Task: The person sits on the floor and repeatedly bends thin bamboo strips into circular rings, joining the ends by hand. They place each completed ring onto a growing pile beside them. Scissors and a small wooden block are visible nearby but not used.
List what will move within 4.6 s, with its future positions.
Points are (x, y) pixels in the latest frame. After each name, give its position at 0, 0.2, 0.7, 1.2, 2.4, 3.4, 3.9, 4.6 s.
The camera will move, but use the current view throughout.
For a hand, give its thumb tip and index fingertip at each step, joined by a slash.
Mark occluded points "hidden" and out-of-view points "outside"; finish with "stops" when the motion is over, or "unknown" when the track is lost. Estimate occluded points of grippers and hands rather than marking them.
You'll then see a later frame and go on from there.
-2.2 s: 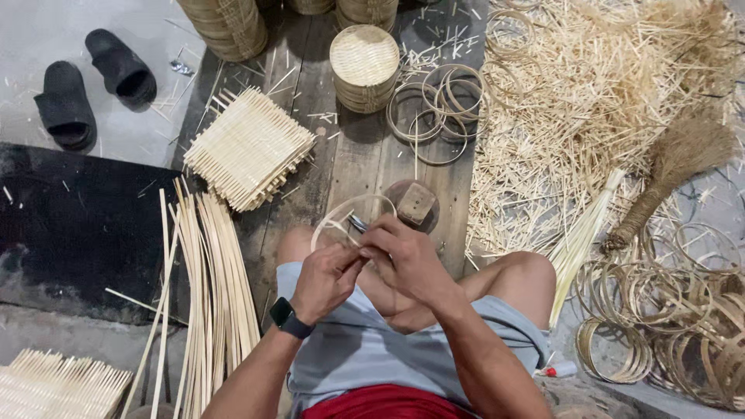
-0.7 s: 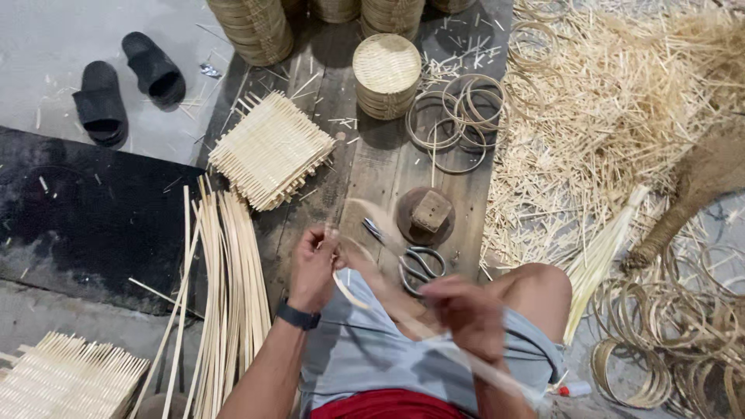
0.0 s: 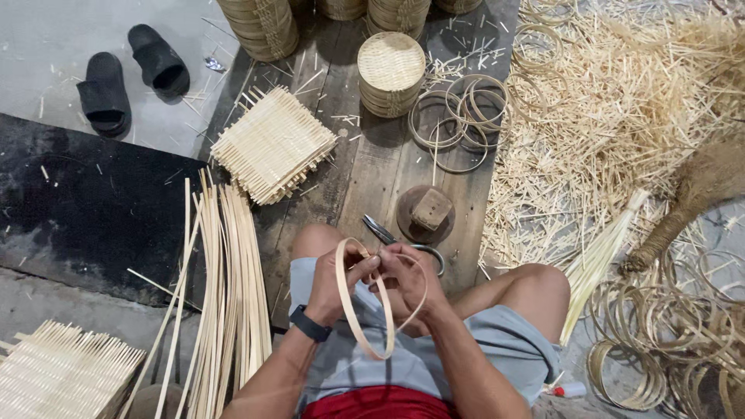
bamboo strip ring: (364, 299) (384, 319) (365, 314) (375, 280) (339, 233) (322, 208) (308, 214) (385, 331)
thin bamboo binding strip: (419, 291) (435, 326) (385, 268) (343, 219) (261, 237) (423, 305) (399, 227) (357, 286)
left hand: (375, 262)/(368, 262) (360, 262)/(375, 259) (365, 267)/(367, 271) (375, 267)/(384, 268) (323, 229)/(315, 226) (340, 268)/(344, 256) (331, 247)/(329, 236) (349, 267)/(363, 278)
right hand: (388, 254)/(381, 258) (385, 257)/(386, 262) (427, 216)/(431, 185) (380, 264)/(379, 262) (389, 235)/(376, 250) (395, 255)/(393, 279) (417, 246)/(408, 245) (369, 291)/(370, 278)

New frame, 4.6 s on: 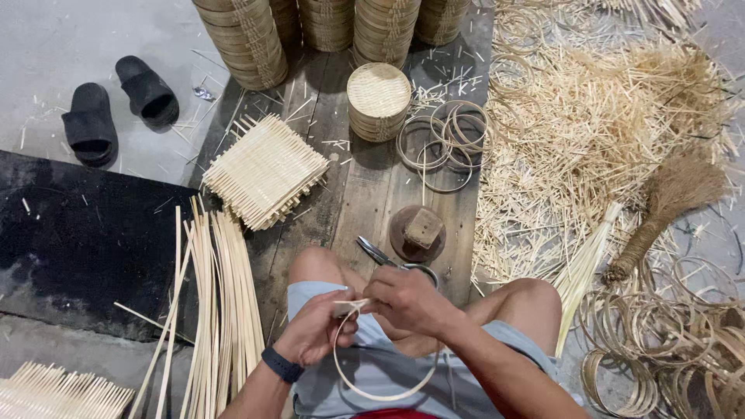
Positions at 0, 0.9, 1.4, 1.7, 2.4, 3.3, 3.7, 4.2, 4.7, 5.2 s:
flat bamboo strip: hidden hidden hidden hidden hidden (237, 290) (297, 264) (352, 269) (302, 287) (300, 287)
thin bamboo binding strip: (355, 307) (463, 310) (437, 300) (414, 318) (401, 325) (376, 322) (393, 295) (414, 262) (368, 303) (347, 275)
left hand: (346, 289)/(360, 300) (305, 281)/(304, 284) (238, 340)/(224, 343) (234, 336)/(226, 341) (211, 332)/(202, 331) (229, 315)/(223, 321) (278, 311)/(275, 299) (226, 332)/(225, 325) (270, 271)/(282, 261) (307, 267)/(305, 280)
right hand: (368, 312)/(369, 299) (428, 265)/(408, 251) (438, 208)/(420, 231) (395, 239)/(384, 260) (354, 268)/(353, 283) (322, 287)/(327, 299) (345, 247)/(341, 230) (443, 203)/(469, 187) (334, 256)/(318, 246) (333, 273)/(303, 273)

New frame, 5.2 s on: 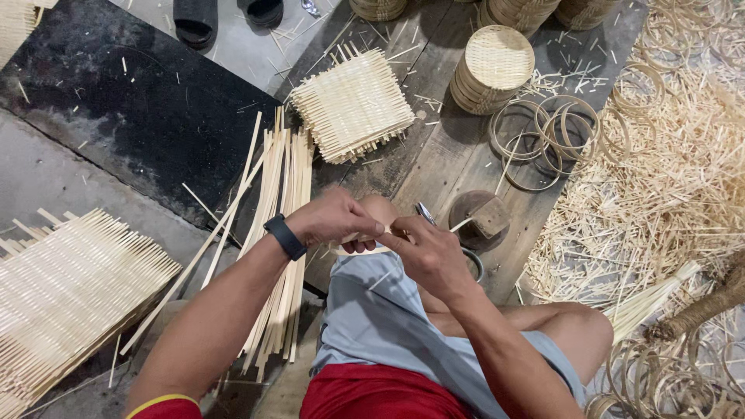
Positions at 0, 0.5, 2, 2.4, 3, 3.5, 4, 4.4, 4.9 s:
flat bamboo strip: (367, 244) (387, 253) (415, 240) (427, 240) (406, 219) (474, 256) (415, 222) (454, 247) (418, 231)
thin bamboo binding strip: (419, 250) (411, 257) (416, 233) (430, 259) (402, 201) (407, 214) (412, 227) (393, 218) (368, 206)
left hand: (380, 228)/(372, 238) (377, 249)/(375, 263) (408, 259)/(407, 262) (418, 243)/(422, 252) (415, 252)/(422, 246) (438, 277)/(446, 282) (416, 265)/(420, 260) (417, 271)/(423, 280) (417, 271)/(425, 263)
right hand: (403, 243)/(378, 232) (387, 258)/(383, 246) (440, 265)/(448, 249) (453, 273)/(447, 275) (431, 259)/(426, 249) (439, 276)/(441, 270) (432, 261)/(432, 251) (453, 252)/(443, 255) (422, 278)/(421, 271)

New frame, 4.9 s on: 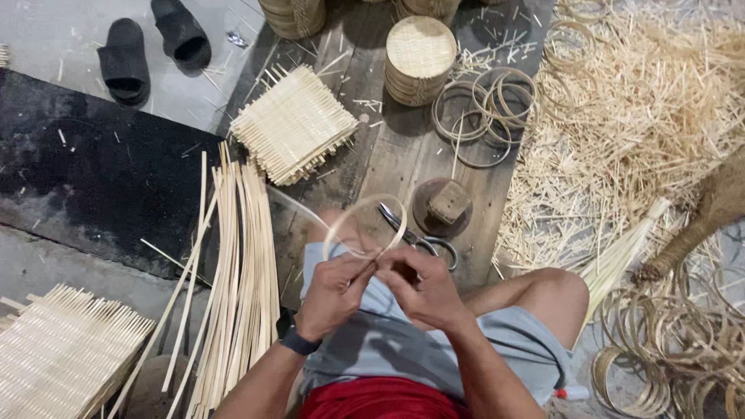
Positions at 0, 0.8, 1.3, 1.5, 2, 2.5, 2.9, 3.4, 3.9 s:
flat bamboo strip: (364, 228) (374, 244) (341, 277) (361, 288) (373, 277) (358, 231) (351, 222) (324, 181) (383, 257)
thin bamboo binding strip: (309, 215) (442, 226) (362, 266) (330, 282) (310, 236) (378, 315) (368, 313) (378, 338) (386, 267)
left hand: (372, 268)/(379, 257) (317, 256)/(328, 262) (351, 255)/(359, 253) (353, 250)/(353, 258) (344, 238)/(340, 251) (331, 250)/(330, 237) (323, 239)/(325, 230) (346, 252)/(350, 244) (366, 253)/(372, 252)
right hand: (378, 273)/(377, 266) (329, 257)/(328, 252) (367, 250)/(368, 246) (364, 254)/(366, 244) (375, 244)/(376, 241) (347, 247)/(352, 265) (361, 301)/(380, 312) (373, 299)/(378, 310) (403, 263)/(402, 241)

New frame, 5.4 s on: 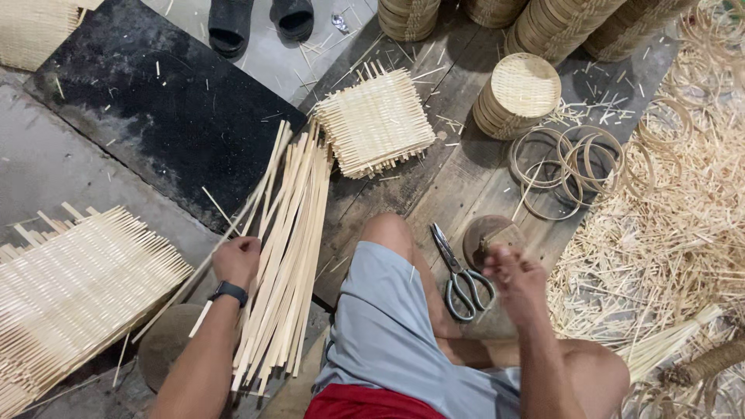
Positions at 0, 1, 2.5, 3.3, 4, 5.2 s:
flat bamboo strip: (242, 221) (364, 271) (371, 277) (372, 276) (407, 253) (428, 275)
thin bamboo binding strip: (495, 256) (494, 244) (510, 267) (404, 292) (434, 271) (405, 274)
left hand: (262, 228)/(259, 228) (321, 292)/(322, 279) (260, 231)/(264, 227) (390, 257)/(381, 268) (380, 258)/(379, 267) (405, 291)/(414, 291)
right hand: (503, 248)/(495, 252) (468, 242)/(464, 231) (498, 243)/(508, 227) (413, 276)/(389, 267) (430, 279)/(432, 260) (425, 279)/(430, 273)

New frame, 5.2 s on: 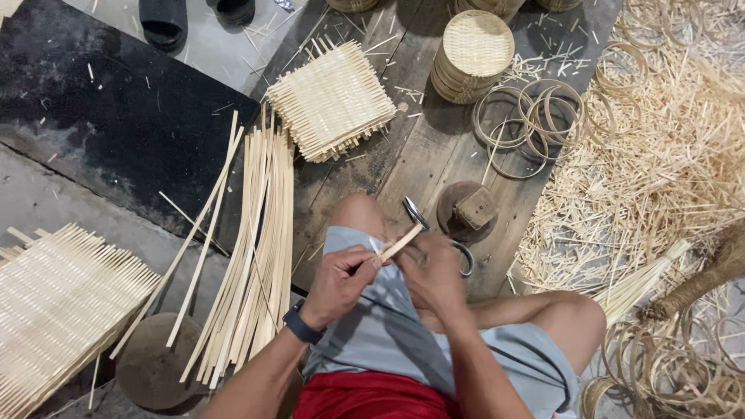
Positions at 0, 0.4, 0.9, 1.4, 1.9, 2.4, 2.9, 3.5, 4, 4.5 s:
flat bamboo strip: (398, 244) (405, 235) (449, 301) (416, 227) (443, 262) (444, 243) (393, 219) (390, 232) (347, 270) (366, 298)
thin bamboo binding strip: (376, 247) (450, 306) (354, 229) (398, 316) (411, 246) (396, 241) (381, 235) (391, 252) hidden hidden
left hand: (376, 263)/(386, 262) (385, 254)/(392, 260) (420, 308)/(423, 316) (394, 254)/(399, 256) (410, 283)/(420, 283) (408, 265)/(416, 271) (400, 265)/(410, 253) (362, 250)/(357, 238) (362, 260)/(364, 255) (372, 253)/(371, 260)
right hand: (396, 248)/(401, 242) (405, 272)/(401, 271) (406, 264)/(401, 274) (405, 300)/(405, 288) (428, 239)/(406, 248) (436, 271)/(432, 275) (413, 270)/(412, 261) (358, 245)/(352, 240) (362, 270)/(362, 260) (385, 252)/(391, 247)

